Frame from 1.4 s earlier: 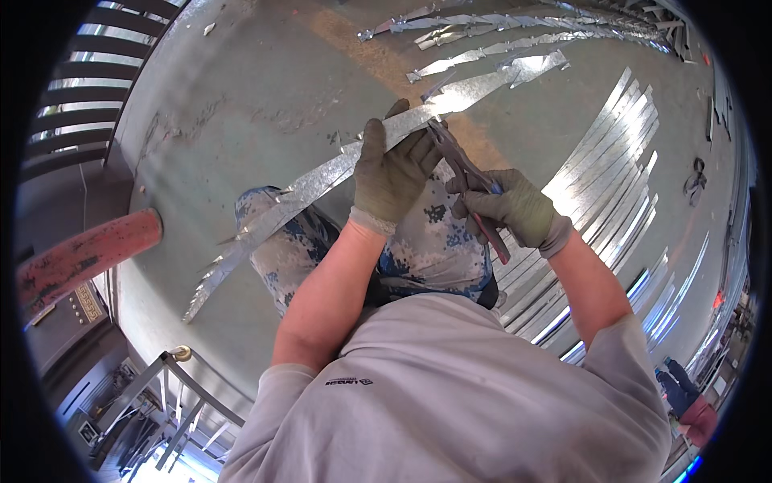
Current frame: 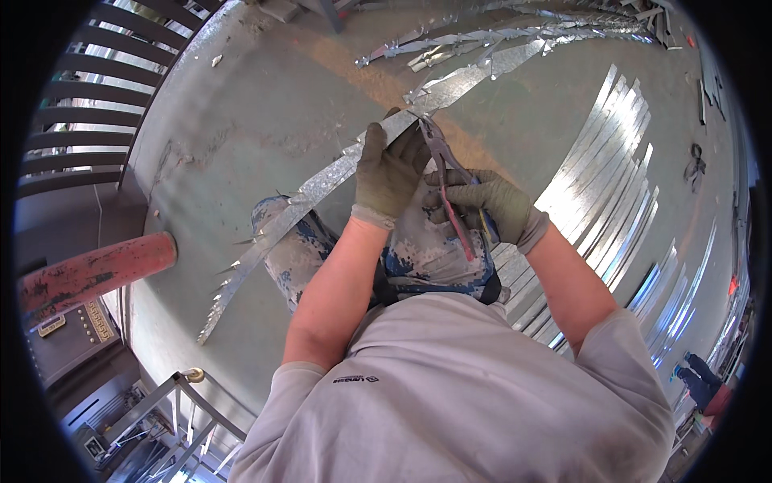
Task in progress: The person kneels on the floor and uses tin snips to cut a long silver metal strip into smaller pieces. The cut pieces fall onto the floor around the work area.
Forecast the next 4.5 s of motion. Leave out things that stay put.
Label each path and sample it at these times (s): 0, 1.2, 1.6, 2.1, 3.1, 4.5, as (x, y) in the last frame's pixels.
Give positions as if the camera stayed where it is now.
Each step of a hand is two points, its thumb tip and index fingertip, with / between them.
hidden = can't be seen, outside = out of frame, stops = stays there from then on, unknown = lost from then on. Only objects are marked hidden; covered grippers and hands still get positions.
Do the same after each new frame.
long barbed silver metal strip: (392, 127) (349, 157) (351, 160) (356, 158) (360, 148) (346, 163)
snips with red and blue handles: (449, 171) (407, 202) (410, 199) (409, 202) (412, 178) (396, 198)
left hand: (371, 128)/(398, 113) (319, 168)/(334, 148) (325, 167)/(339, 147) (330, 165)/(343, 147) (340, 151)/(353, 136) (330, 164)/(345, 151)
right hand: (449, 188)/(433, 182) (401, 231)/(405, 220) (400, 228)/(408, 210) (398, 233)/(405, 211) (423, 212)/(435, 173) (394, 219)/(402, 191)

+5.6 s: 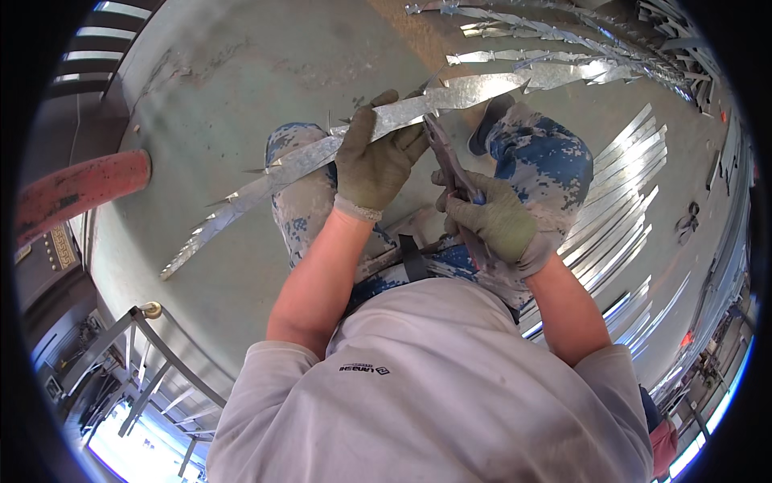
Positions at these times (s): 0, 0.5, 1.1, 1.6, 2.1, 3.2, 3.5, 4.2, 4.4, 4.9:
long barbed silver metal strip: (404, 114) (406, 112) (402, 106) (387, 108) (389, 98) (375, 109) (375, 109) (390, 93) (378, 97) (369, 103)
snips with red and blue handles: (454, 173) (451, 173) (449, 173) (444, 185) (449, 170) (444, 165) (439, 164) (442, 131) (444, 129) (455, 147)
left hand: (359, 109)/(394, 95) (363, 111)/(394, 95) (361, 118)/(387, 101) (308, 139)/(324, 123) (372, 92)/(389, 74) (387, 97)/(400, 77) (388, 96)/(401, 80) (409, 86)/(414, 85) (392, 83)/(405, 74) (353, 88)/(381, 78)
right hand: (446, 204)/(436, 187) (453, 210)/(430, 191) (441, 208)/(426, 176) (437, 221)/(424, 187) (438, 201)/(433, 174) (420, 190)/(432, 163) (417, 194)/(423, 174) (441, 166)/(464, 144) (438, 168)/(464, 138) (451, 179)/(466, 146)

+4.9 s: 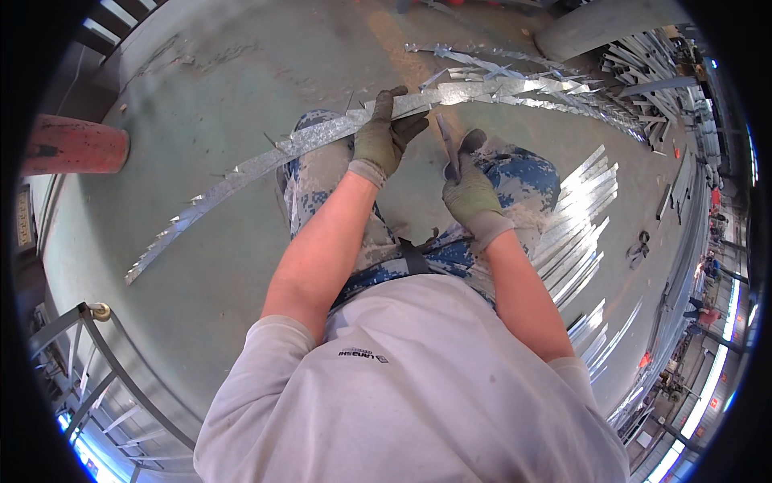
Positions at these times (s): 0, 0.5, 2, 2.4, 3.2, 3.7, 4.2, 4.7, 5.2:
long barbed silver metal strip: (391, 109) (388, 109) (394, 111) (393, 107) (380, 111) (387, 107) (371, 117) stops
snips with red and blue handles: (454, 157) (438, 158) (442, 157) (440, 154) (432, 178) (449, 175) (433, 165) stops
left hand: (383, 93)/(404, 91) (384, 94)/(404, 91) (363, 99)/(396, 95) (366, 94)/(397, 92) (329, 125)/(350, 116) (382, 90)/(411, 92) (384, 94)/(413, 106) (389, 93)/(414, 101) (392, 96)/(414, 102)
right hand: (449, 182)/(460, 158) (428, 175)/(432, 169) (443, 175)/(422, 173) (443, 177)/(415, 168) (429, 203)/(412, 182) (444, 200)/(432, 178) (423, 184)/(421, 171) stops

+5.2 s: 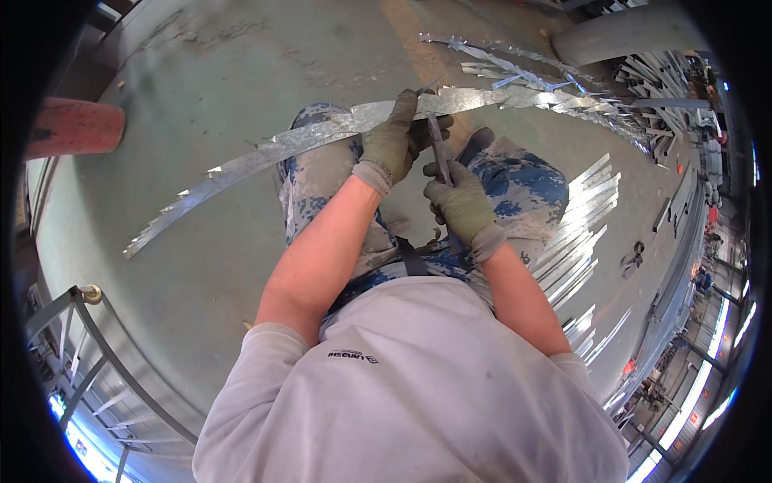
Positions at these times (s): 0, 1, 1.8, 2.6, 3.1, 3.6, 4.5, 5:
snips with red and blue handles: (443, 167) (440, 142) (442, 153) (430, 163) (435, 166) (438, 162) (431, 168) (427, 175)
left hand: (408, 92)/(430, 100) (407, 82)/(425, 97) (369, 90)/(395, 86) (365, 90)/(398, 87) (351, 94)/(396, 90) (359, 94)/(394, 90) (366, 95)/(392, 90) (345, 108)/(367, 96)
right hand: (428, 188)/(427, 173) (436, 168)/(453, 152) (448, 177)/(454, 156) (417, 175)/(418, 167) (424, 179)/(419, 176) (435, 176)/(417, 178) (431, 195)/(408, 169) (422, 189)/(409, 175)

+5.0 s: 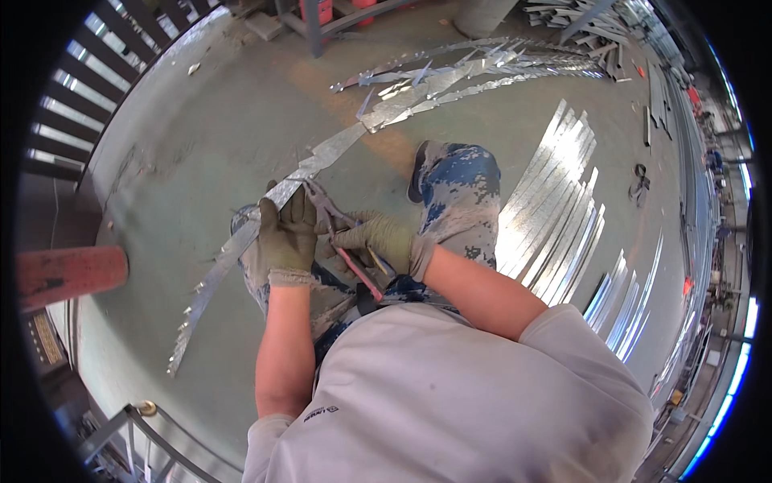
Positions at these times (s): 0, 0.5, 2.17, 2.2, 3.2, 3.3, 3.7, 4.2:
long barbed silver metal strip: (289, 186) (345, 125) (317, 167) (318, 167) (319, 165) (317, 167) (311, 167) (309, 167)
snips with red and blue handles: (338, 227) (414, 163) (373, 203) (375, 203) (373, 190) (374, 193) (367, 200) (359, 200)
left hand: (262, 201)/(276, 182) (279, 177)/(298, 158) (289, 172)/(301, 158) (290, 172)/(301, 158) (298, 166)/(308, 155) (296, 167)/(306, 156) (291, 169)/(301, 157) (288, 171)/(299, 158)
right hand: (334, 242)/(327, 233) (411, 180)/(394, 169) (366, 226)/(359, 204) (367, 226)/(361, 204) (378, 213)/(383, 184) (376, 214)/(379, 188) (362, 217)/(366, 195) (355, 217)/(361, 194)

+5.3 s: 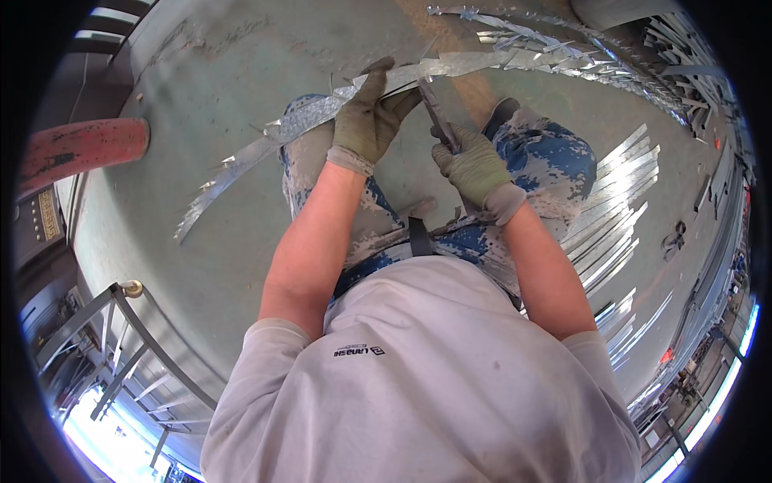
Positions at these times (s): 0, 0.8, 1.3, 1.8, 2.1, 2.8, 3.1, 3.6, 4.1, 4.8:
snips with red and blue handles: (446, 133) (447, 138) (441, 139) (434, 140) (441, 153) (449, 141) (452, 134) (452, 136) (453, 120) (446, 179)
right hand: (435, 150)/(437, 133) (445, 150)/(423, 144) (434, 152)/(418, 143) (417, 155)/(411, 148) (428, 164)/(417, 153) (435, 156)/(439, 144) (442, 151)/(457, 132) (433, 154)/(446, 127) (450, 152)/(464, 120) (439, 187)/(431, 158)

